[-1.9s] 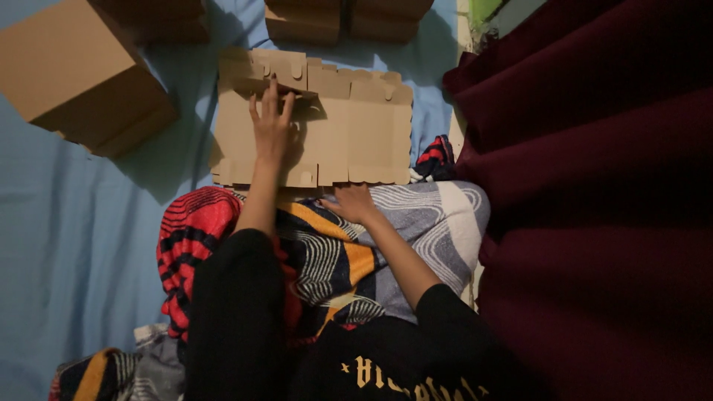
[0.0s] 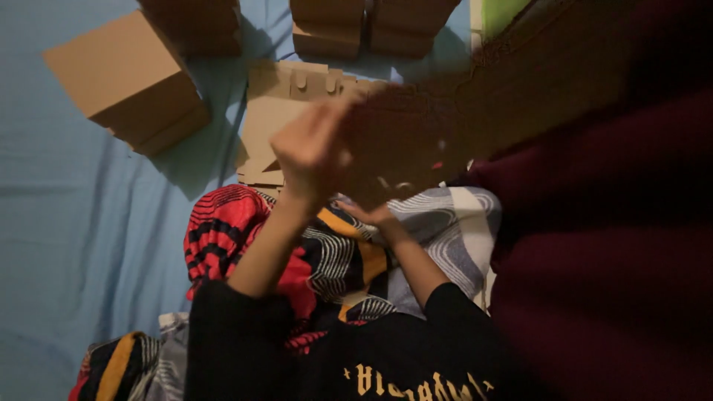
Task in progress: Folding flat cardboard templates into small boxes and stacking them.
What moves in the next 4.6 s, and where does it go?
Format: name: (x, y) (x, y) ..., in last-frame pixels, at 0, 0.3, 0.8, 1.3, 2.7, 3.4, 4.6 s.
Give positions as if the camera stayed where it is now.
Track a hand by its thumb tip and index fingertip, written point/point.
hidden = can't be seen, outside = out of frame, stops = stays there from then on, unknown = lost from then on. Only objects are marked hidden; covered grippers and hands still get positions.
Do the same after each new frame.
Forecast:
brown cardboard box template: (474, 106) (344, 91) (320, 113) (323, 115) (320, 126) stops
left hand: (344, 122)/(354, 98) (274, 112)/(268, 100) (347, 188)/(338, 163) (348, 204)/(344, 189) (353, 200)/(358, 187) (349, 200)/(356, 181) (359, 197)/(361, 189)
right hand: (331, 203)/(340, 195) (334, 204)/(340, 201) (338, 205)/(343, 185) (352, 210)/(351, 185) (371, 179)/(372, 177) (364, 186)/(363, 181) (358, 184)/(360, 185)

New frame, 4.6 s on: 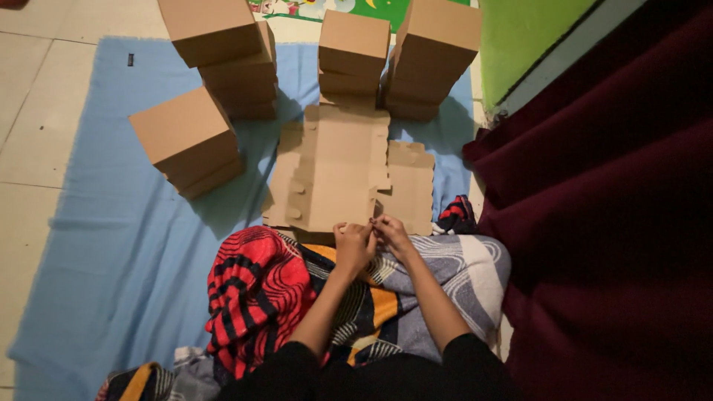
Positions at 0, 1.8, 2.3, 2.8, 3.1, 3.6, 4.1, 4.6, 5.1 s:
brown cardboard box template: (342, 170) (359, 169) (359, 168) (359, 166) (354, 168) (360, 170) (360, 172) (358, 177) (355, 170)
red, black and grey patterned blanket: (350, 297) hidden hidden (352, 298) (346, 300) (338, 319) (324, 315) (306, 319) (302, 303)
right hand: (373, 222)/(374, 223) (380, 218)/(386, 225) (380, 219)/(386, 227) (381, 217)/(386, 226) (379, 220)/(383, 228) (379, 221)/(382, 231) (390, 224)/(395, 230) (384, 227)/(390, 232) (388, 221)/(392, 224)

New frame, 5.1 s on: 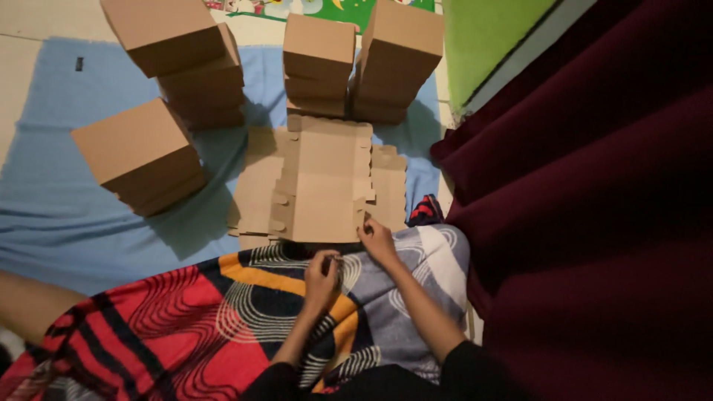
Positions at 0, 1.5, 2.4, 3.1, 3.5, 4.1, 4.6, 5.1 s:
brown cardboard box template: (326, 180) (335, 183) (340, 183) (332, 191) (342, 190) (346, 185) (341, 183) (340, 183)
left hand: (334, 262)/(338, 255) (286, 237)/(287, 233) (307, 240)/(308, 235) (309, 240)/(313, 240) (304, 241)/(305, 244) (315, 254)/(310, 239) (319, 253)/(311, 231) (320, 252)/(313, 233)
right hand: (360, 230)/(364, 233) (332, 248)/(329, 245) (333, 251)/(332, 252) (330, 257)/(334, 260) (335, 250)/(336, 254) (342, 240)/(341, 238) (335, 248)/(333, 239) (335, 251)/(332, 241)

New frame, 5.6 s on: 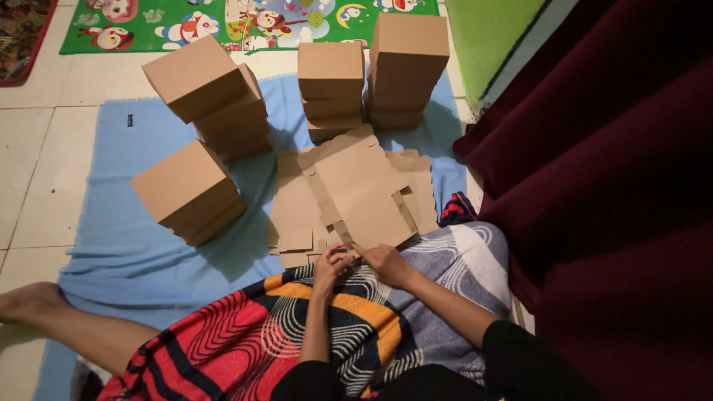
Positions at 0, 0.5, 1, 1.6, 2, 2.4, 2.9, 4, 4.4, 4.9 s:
brown cardboard box template: (356, 192) (355, 192) (354, 191) (354, 194) (360, 197) (359, 201) (355, 205) (368, 210) stops
left hand: (351, 261)/(342, 242) (355, 257)/(341, 242) (345, 247)/(345, 244) (343, 249)/(340, 242) (330, 254)/(327, 231) (379, 200)/(369, 188) (381, 194)/(382, 194) (390, 232)/(392, 232) stops
right hand: (364, 256)/(352, 242) (361, 266)/(352, 242) (359, 253)/(357, 245) (387, 231)/(386, 222) (387, 216)/(395, 200) (395, 224)/(403, 203) (391, 227)/(390, 207) (400, 223)/(401, 219) (397, 221)/(399, 217) (394, 221)/(395, 219)

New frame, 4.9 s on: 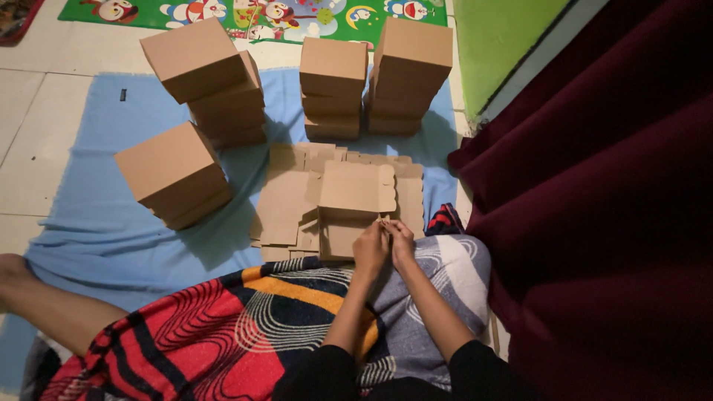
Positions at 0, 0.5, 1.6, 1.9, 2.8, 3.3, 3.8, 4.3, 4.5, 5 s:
brown cardboard box template: (354, 212) (355, 211) (348, 226) (350, 225) (365, 223) (376, 224) (358, 211) (363, 221) stops
left hand: (378, 233)/(378, 229) (379, 234)/(380, 230) (320, 250)/(307, 241) (321, 249)/(312, 242) (337, 257)/(337, 247) (339, 255)/(340, 234) (322, 234)/(321, 229) (329, 240)/(328, 236) stops
right hand: (383, 221)/(384, 219) (383, 223)/(385, 224) (376, 243)/(383, 252) (379, 233)/(386, 246) (339, 229)/(341, 228) (364, 209)/(368, 203) (335, 226)/(331, 222) (340, 235)/(336, 230) (339, 239)/(334, 233) (341, 246)/(333, 234)

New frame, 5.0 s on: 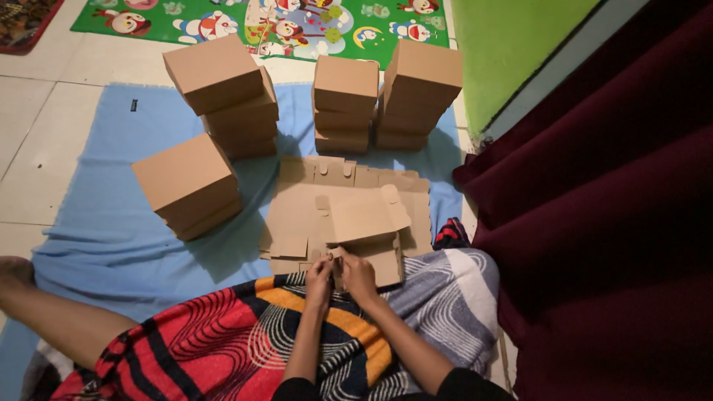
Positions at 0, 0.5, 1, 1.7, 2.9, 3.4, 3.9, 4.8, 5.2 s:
brown cardboard box template: (365, 238) (364, 235) (363, 240) (363, 217) (353, 232) (354, 236) stops
left hand: (332, 258)/(331, 256) (336, 257)/(327, 246) (335, 266)/(330, 248) (346, 233)/(343, 218) (374, 263)/(377, 245) (379, 271)/(386, 246) (382, 263)/(388, 248) stops
right hand: (345, 262)/(337, 250) (341, 268)/(333, 252) (397, 234)/(421, 218) (402, 206)/(404, 201) (397, 247)/(396, 239) (401, 252)/(397, 246) (401, 255)/(399, 253) (405, 257)/(406, 253) (400, 256)/(400, 257)

